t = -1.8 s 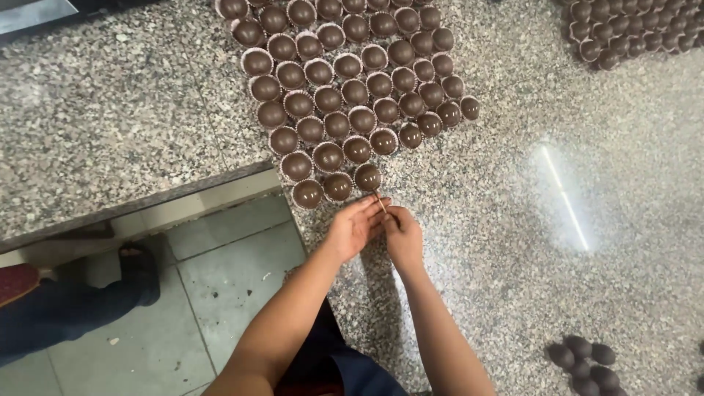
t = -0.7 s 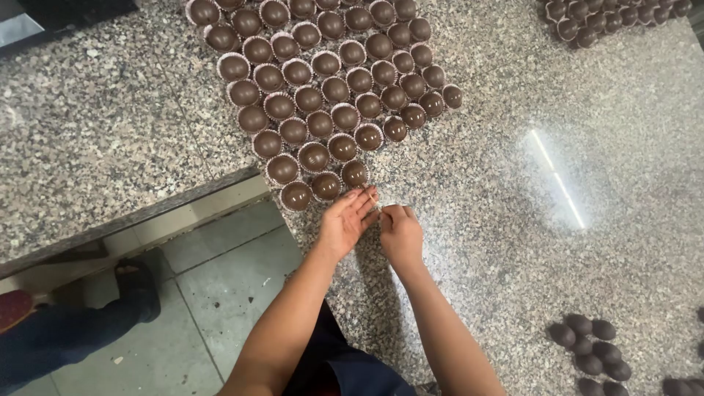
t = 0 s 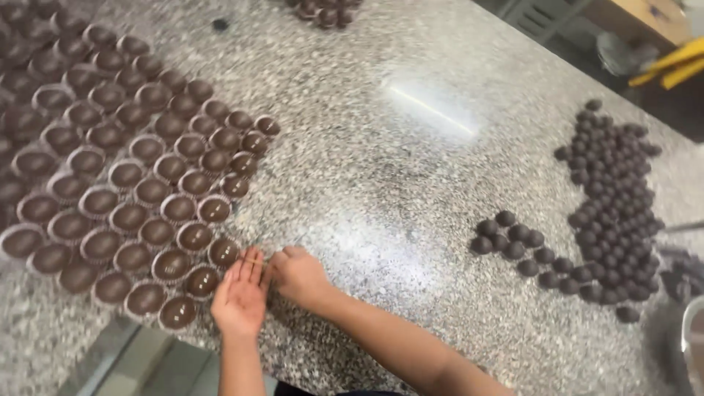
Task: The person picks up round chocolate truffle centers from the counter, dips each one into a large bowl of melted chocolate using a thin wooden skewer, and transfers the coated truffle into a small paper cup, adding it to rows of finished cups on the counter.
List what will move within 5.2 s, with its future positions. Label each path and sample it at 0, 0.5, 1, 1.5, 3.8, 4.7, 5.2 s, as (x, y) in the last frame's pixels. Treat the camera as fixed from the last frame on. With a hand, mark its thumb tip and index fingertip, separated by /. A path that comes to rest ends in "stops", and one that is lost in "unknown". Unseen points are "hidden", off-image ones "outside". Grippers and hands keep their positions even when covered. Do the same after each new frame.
thin wooden skewer: (257, 263) (275, 268) (281, 267) (285, 267) hidden hidden outside
dark crumpled rag: hidden (492, 392) (492, 392) (492, 392) hidden (366, 344) (414, 359)
left hand: (229, 272)/(246, 252) (241, 274)/(259, 255) (245, 271)/(267, 252) (244, 268)/(265, 250) unknown
right hand: (275, 272)/(277, 267) (294, 281)/(292, 273) (302, 288)/(296, 279) (306, 283)/(303, 274) outside outside outside

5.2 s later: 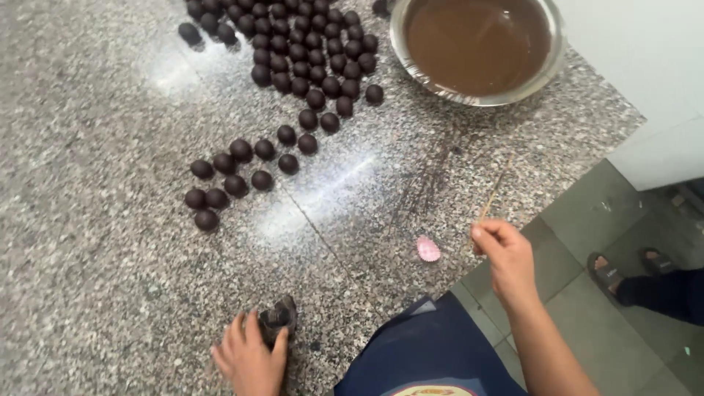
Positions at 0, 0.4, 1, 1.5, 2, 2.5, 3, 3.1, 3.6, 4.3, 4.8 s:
thin wooden skewer: (488, 205) (432, 215) (484, 187) (478, 200) (463, 200) (452, 201) (406, 202) (390, 195) (349, 158) (332, 149) (430, 167)
round chocolate truffle: (307, 144) (307, 144) (307, 144) (307, 144) (307, 144) (307, 144) (307, 144) (307, 144) (307, 144) (313, 138) (410, 149)
pale pink paper cup: hidden hidden hidden hidden (398, 259) (355, 274) (335, 280) stops
stack of pink paper cups: (428, 249) (428, 249) (428, 249) (416, 261) (397, 264) (387, 265) stops
dark crumpled rag: (275, 324) (277, 347) stops
left hand: (285, 332)/(251, 312) (311, 302)/(282, 286) (430, 251)/(418, 237) (411, 255)/(406, 250) (388, 266)/(382, 256) (353, 279)/(352, 284) (327, 266)/(314, 278) (321, 244)/(308, 250) (327, 160)/(302, 141) (324, 158)/(303, 136) (375, 250)/(367, 241)
right hand: (476, 230)/(475, 227) (440, 246)/(434, 245) (489, 211)/(483, 209) (484, 216)/(479, 215) (470, 219)/(466, 218) (461, 219)/(458, 221) (421, 212)/(416, 216) (409, 204)/(401, 207) (365, 163)/(361, 161) (344, 152)/(338, 150) (444, 178)/(436, 175)

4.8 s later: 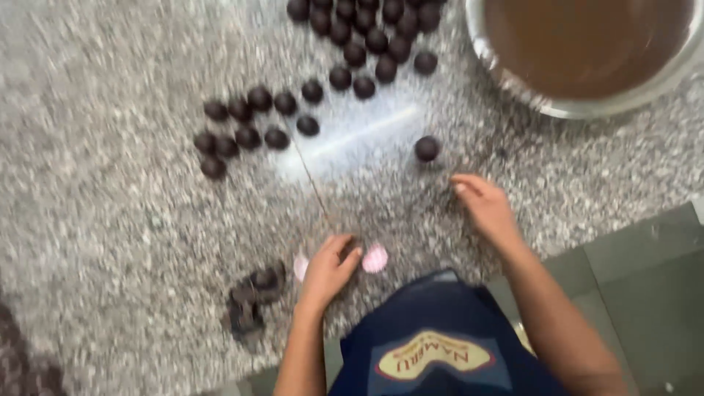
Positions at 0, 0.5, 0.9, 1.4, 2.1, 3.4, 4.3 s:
thin wooden skewer: (447, 172) (509, 201) (571, 138) (601, 50) (561, 20) (579, 8) (623, 12)
round chocolate truffle: (427, 148) (491, 168) (548, 102) (563, 30) (532, 15) (546, 0) outside
pale pink paper cup: (301, 267) (301, 267) (301, 267) (303, 264) (326, 294) (367, 271) (437, 205)
stack of pink paper cups: (375, 259) (382, 261) (395, 252) (426, 251) stops
left hand: (358, 251)/(353, 237) (380, 258)/(371, 256) (386, 251)/(383, 245) (292, 265)/(278, 273) (315, 290)/(307, 292) (352, 270)/(347, 258) (430, 202)/(422, 188)
right hand: (457, 189)/(450, 182) (518, 219)/(511, 209) (585, 158)/(577, 148) (620, 61)/(609, 54) (579, 27)/(577, 24) (602, 10)/(591, 12) (644, 23)/(642, 14)

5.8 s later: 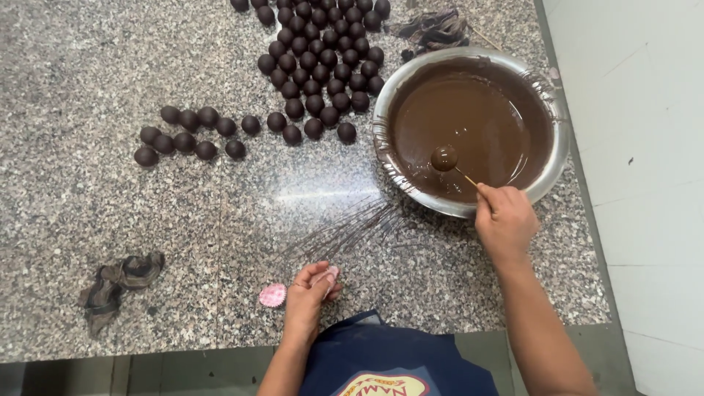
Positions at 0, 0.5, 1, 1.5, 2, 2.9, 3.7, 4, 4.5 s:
thin wooden skewer: (469, 179) (469, 183) (467, 187) (465, 185) (463, 191) (381, 247) (377, 255) (374, 256) (346, 271)
round chocolate truffle: (443, 158) (442, 162) (441, 166) (440, 167) (437, 169) (350, 236) (345, 244) (343, 245) (315, 262)
pale pink paper cup: (327, 279) (326, 279) (332, 283) (334, 281) (343, 272) (348, 241) (348, 248) (345, 249) (322, 264)
left hand: (330, 277)/(331, 267) (329, 278)/(332, 269) (331, 277)/(335, 265) (332, 277)/(339, 266) (335, 260)/(346, 255) (323, 227)/(354, 226) (322, 231)/(351, 227) (315, 232)/(344, 227) (288, 247)/(319, 242)
right hand: (480, 193)/(480, 187) (479, 194)/(479, 189) (477, 198)/(477, 193) (478, 198)/(477, 193) (475, 204)/(475, 198) (399, 261)/(397, 252) (393, 264)/(392, 257) (390, 266)/(388, 258) (361, 277)/(358, 271)

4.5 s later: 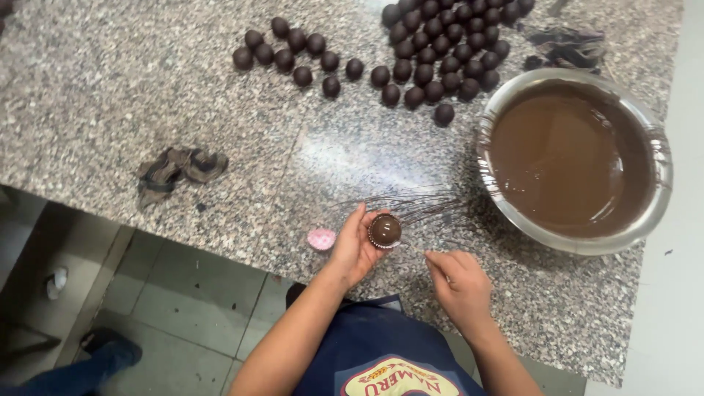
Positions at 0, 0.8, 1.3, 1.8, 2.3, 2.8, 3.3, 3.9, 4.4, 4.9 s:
thin wooden skewer: (416, 250) (191, 220) (109, 199) (27, 111) (5, 89) (47, 70) (56, 71) (44, 71) stops
round chocolate truffle: (384, 229) (175, 216) (95, 202) (28, 131) (7, 96) (27, 59) (44, 67) (29, 68) (26, 68) (19, 69)
pale pink paper cup: (384, 233) (189, 220) (108, 207) (52, 142) (30, 109) (26, 61) (42, 68) (28, 69) (25, 69) (19, 70)
left hand: (359, 205)/(387, 211) (165, 206)/(185, 201) (65, 199)/(96, 187) (1, 130)/(43, 125) outside/(22, 100) (52, 96)/(77, 85) (50, 82)/(72, 72) (32, 82)/(53, 71) (29, 84)/(44, 70) (29, 85)/(39, 73)
right hand: (429, 261)/(429, 254) (209, 230)/(204, 223) (125, 203)/(120, 198) (48, 114)/(42, 112) (18, 97)/(13, 91) (59, 79)/(57, 73) (66, 76)/(64, 70) (56, 76)/(50, 70) (55, 78)/(49, 72) (58, 79)/(57, 75)

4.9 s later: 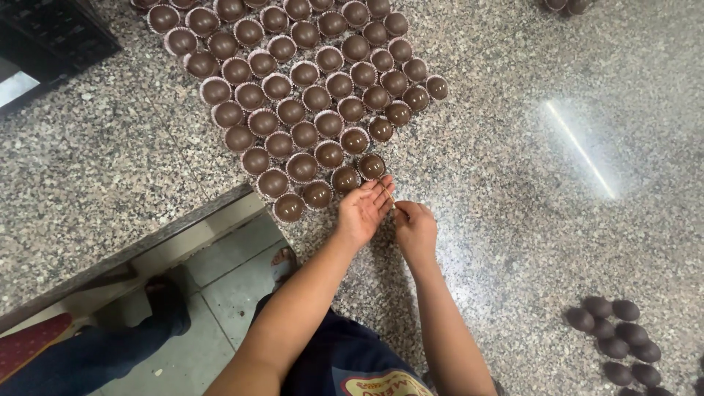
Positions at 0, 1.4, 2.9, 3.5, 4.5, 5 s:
thin wooden skewer: (391, 197) (451, 290) outside outside outside outside
round chocolate truffle: (595, 392) (595, 392) (595, 392) (595, 392) outside outside
dark crumpled rag: (475, 395) (475, 395) (443, 374) (445, 392) stops
left hand: (367, 189)/(379, 178) (367, 261)/(386, 246) (432, 376)/(435, 360) outside outside/(601, 394) outside
right hand: (397, 211)/(398, 205) (457, 323)/(457, 314) outside outside outside outside

